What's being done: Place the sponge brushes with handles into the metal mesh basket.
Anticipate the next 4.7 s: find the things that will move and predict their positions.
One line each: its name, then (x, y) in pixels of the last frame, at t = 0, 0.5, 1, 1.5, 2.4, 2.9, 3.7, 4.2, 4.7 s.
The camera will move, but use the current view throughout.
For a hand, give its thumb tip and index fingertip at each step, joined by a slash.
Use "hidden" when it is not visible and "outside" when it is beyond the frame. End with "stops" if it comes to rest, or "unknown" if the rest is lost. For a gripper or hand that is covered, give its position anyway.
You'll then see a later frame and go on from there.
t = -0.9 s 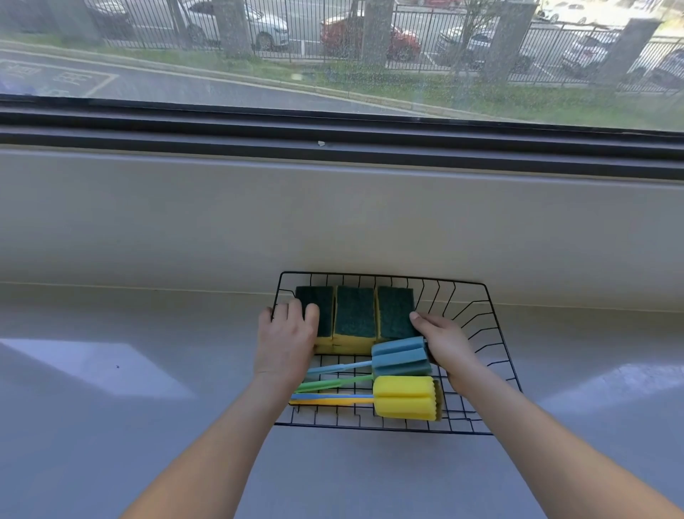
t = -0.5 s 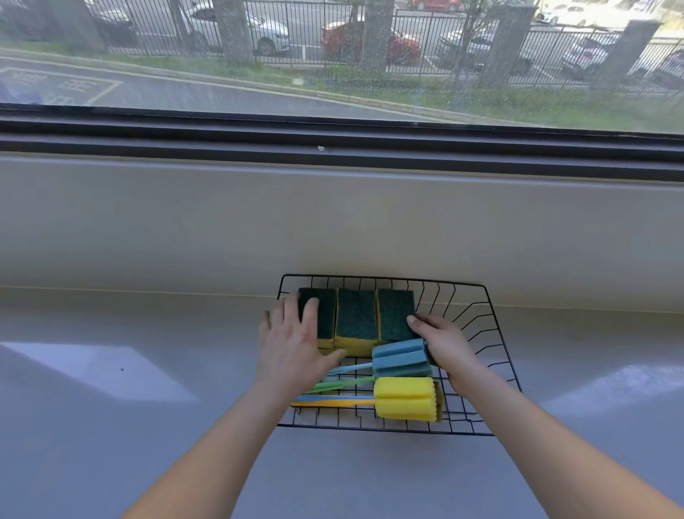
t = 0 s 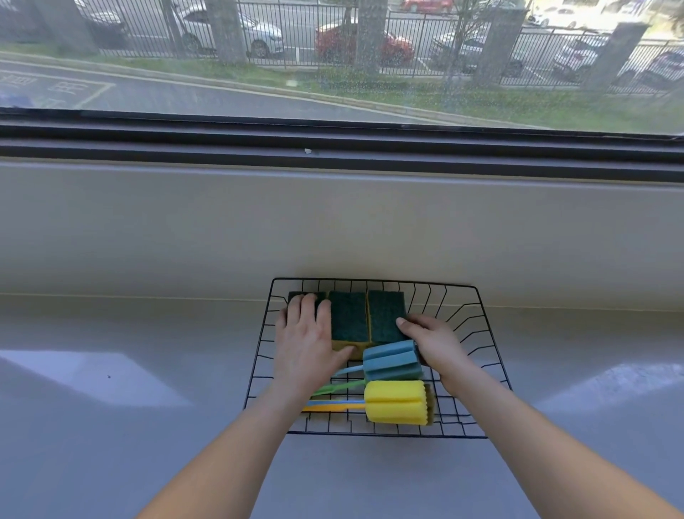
left hand: (353, 348)/(324, 306) (312, 345)/(287, 303) (304, 349)/(294, 315) (299, 347)/(288, 309) (326, 383)/(313, 319) (349, 460)/(348, 398) (366, 461)/(373, 397) (368, 471)/(380, 399) (370, 459)/(374, 388)
right hand: (399, 318)/(403, 315) (411, 315)/(408, 319) (401, 325)/(402, 318) (416, 314)/(417, 310) (478, 371)/(469, 340) (469, 445)/(448, 443) (455, 442)/(431, 398) (442, 435)/(424, 395) (447, 449)/(433, 413)

